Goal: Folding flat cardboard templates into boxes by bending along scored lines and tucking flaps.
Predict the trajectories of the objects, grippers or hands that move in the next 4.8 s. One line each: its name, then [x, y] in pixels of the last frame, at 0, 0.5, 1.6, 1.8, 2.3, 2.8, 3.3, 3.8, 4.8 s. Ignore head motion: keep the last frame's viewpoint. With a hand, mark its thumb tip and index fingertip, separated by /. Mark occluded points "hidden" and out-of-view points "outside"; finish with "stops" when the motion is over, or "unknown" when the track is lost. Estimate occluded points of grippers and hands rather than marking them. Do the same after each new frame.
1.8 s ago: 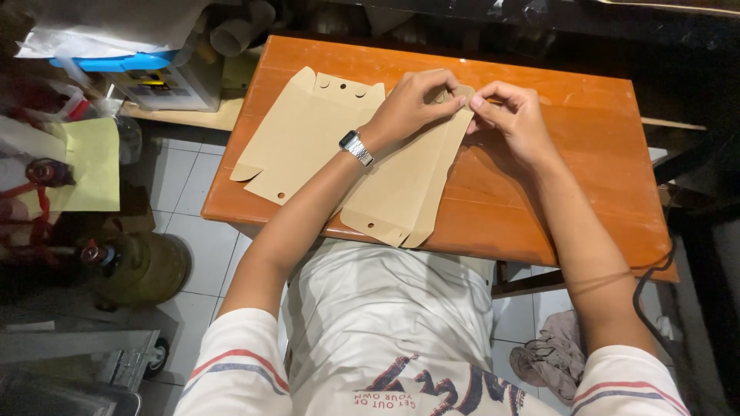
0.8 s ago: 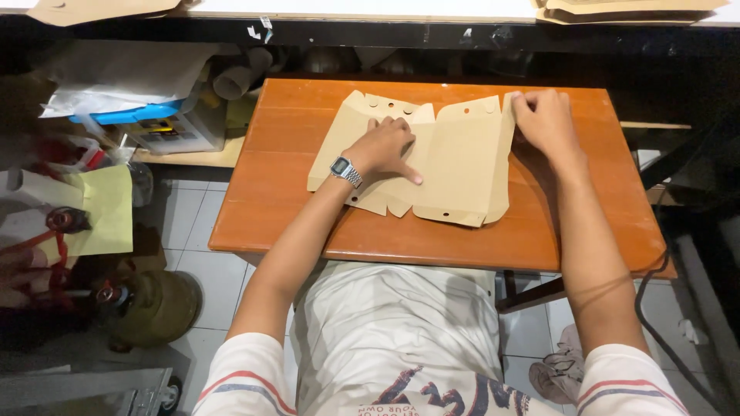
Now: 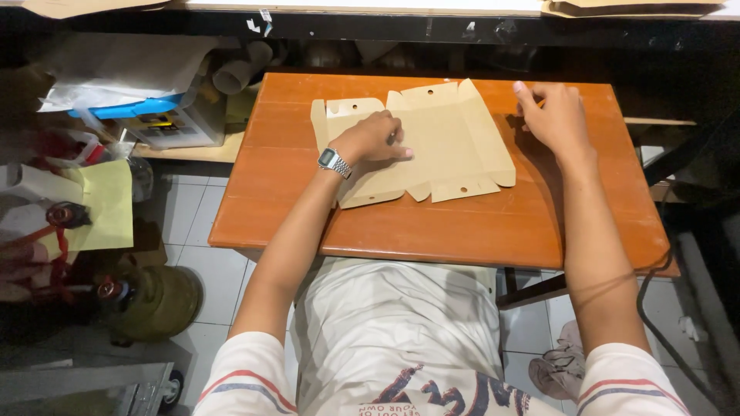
flat brown cardboard box template: [412, 143] [389, 153] [368, 152] stops
left hand: [407, 156]/[396, 146] [410, 170]/[395, 128] [431, 162]/[423, 127] stops
right hand: [517, 89]/[518, 113] [481, 133]/[496, 149] [439, 149]/[442, 147] [442, 132]/[443, 130] [443, 117]/[445, 115] [444, 131]/[445, 128] [439, 152]/[445, 148] [441, 174]/[447, 169] [442, 196]/[449, 186]

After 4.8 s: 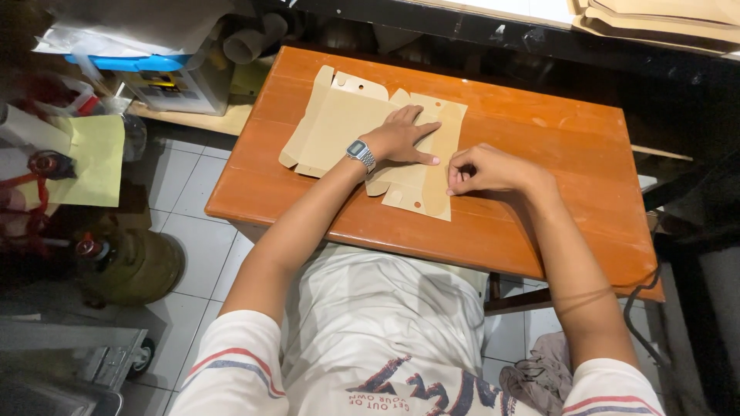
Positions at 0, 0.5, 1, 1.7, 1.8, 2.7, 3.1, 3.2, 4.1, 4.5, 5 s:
flat brown cardboard box template: [379, 143] [380, 143] [381, 145] [381, 144] [381, 144] [380, 144] [380, 143] [380, 142] [444, 151] [451, 147] [450, 148]
left hand: [441, 164]/[438, 125] [441, 164]/[439, 126] [442, 165]/[441, 126] [441, 165]/[441, 127] [441, 166]/[441, 127] [442, 165]/[440, 126] [440, 165]/[438, 124] [433, 148]/[427, 116] [441, 150]/[447, 123] [446, 149]/[449, 125] [445, 152]/[448, 129]
right hand: [451, 196]/[459, 188] [455, 182]/[460, 178] [459, 146]/[461, 143] [465, 123]/[469, 123] [462, 127]/[466, 128] [452, 180]/[465, 176] [452, 196]/[461, 188] [452, 190]/[460, 183] [501, 135]/[516, 151] [524, 118]/[523, 134] [486, 138]/[507, 91]

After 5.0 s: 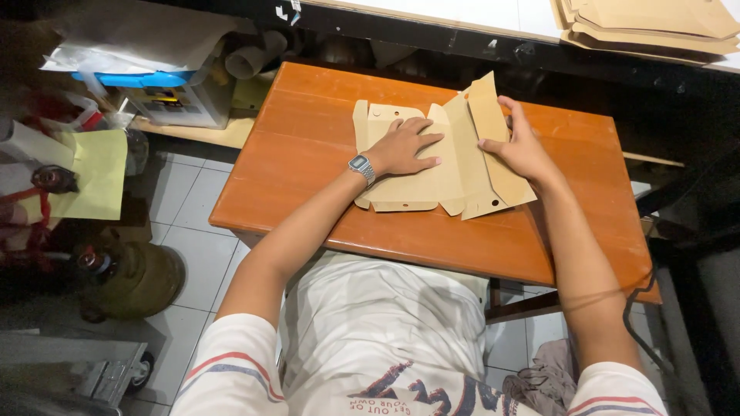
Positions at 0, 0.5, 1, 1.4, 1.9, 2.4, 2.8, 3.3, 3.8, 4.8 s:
flat brown cardboard box template: [445, 156] [442, 159] [421, 162] [419, 163] [418, 165] [419, 156] stops
left hand: [440, 160]/[443, 138] [445, 126]/[433, 139] [441, 111]/[418, 115] [433, 127]/[433, 119] [422, 161]/[426, 114] [439, 167]/[432, 135] stops
right hand: [480, 146]/[499, 100] [471, 135]/[466, 120] [437, 156]/[433, 130] [445, 153]/[444, 128] [445, 164]/[442, 142] [441, 157]/[451, 135] [461, 144]/[464, 138] [466, 129]/[469, 128] [467, 141]/[470, 136] [460, 166]/[465, 161]

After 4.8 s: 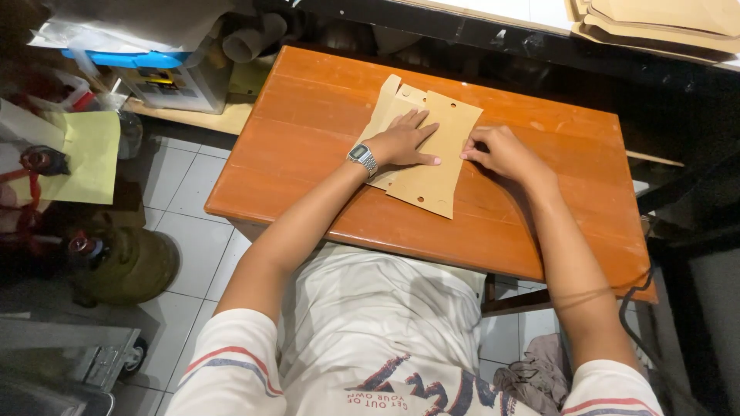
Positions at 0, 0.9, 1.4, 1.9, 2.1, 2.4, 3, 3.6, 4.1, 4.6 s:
right hand: [463, 160]/[469, 155] [462, 168]/[468, 163] [459, 177]/[466, 172] [453, 191]/[460, 185] [454, 198]/[458, 189] [460, 180]/[463, 175] [470, 129]/[474, 128] [466, 146]/[469, 143] [459, 169]/[466, 164] [454, 193]/[458, 188]

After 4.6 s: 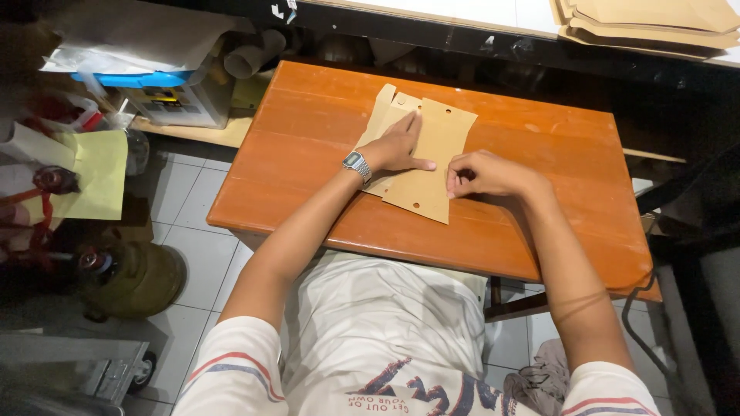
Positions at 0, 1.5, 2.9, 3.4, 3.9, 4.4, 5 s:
left hand: [440, 168]/[425, 121] [339, 191]/[390, 161] [386, 129]/[406, 123] [421, 176]/[423, 146] stops
right hand: [451, 197]/[455, 191] [494, 139]/[505, 156] [450, 161]/[451, 154] [458, 152]/[459, 148] [460, 134]/[460, 131] [460, 126]/[460, 123] [466, 161]/[464, 159]

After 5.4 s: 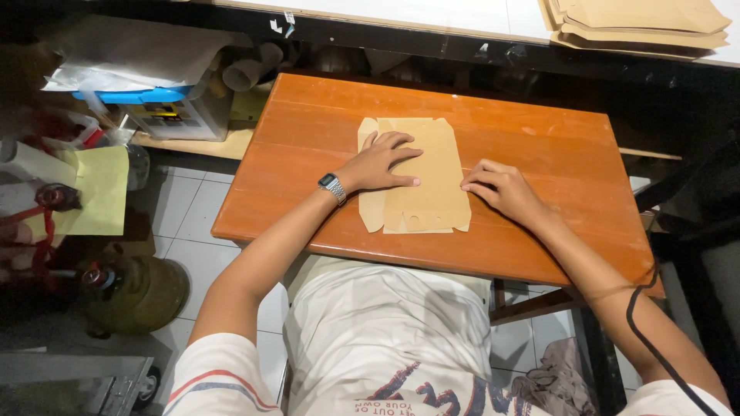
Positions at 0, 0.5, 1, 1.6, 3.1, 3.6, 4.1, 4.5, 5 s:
flat brown cardboard box template: [414, 176] [414, 178] [413, 177] [396, 134] [372, 160] stops
left hand: [419, 185]/[421, 155] [421, 189]/[424, 158] [402, 150]/[379, 153] [432, 119]/[444, 111] [451, 178]/[456, 157] stops
right hand: [464, 187]/[463, 187] [468, 214]/[468, 205] [441, 163]/[459, 162] [486, 119]/[461, 120] [466, 144]/[468, 139] [461, 162]/[467, 159] [455, 185]/[463, 180] [452, 199]/[458, 193] [453, 208]/[459, 203]

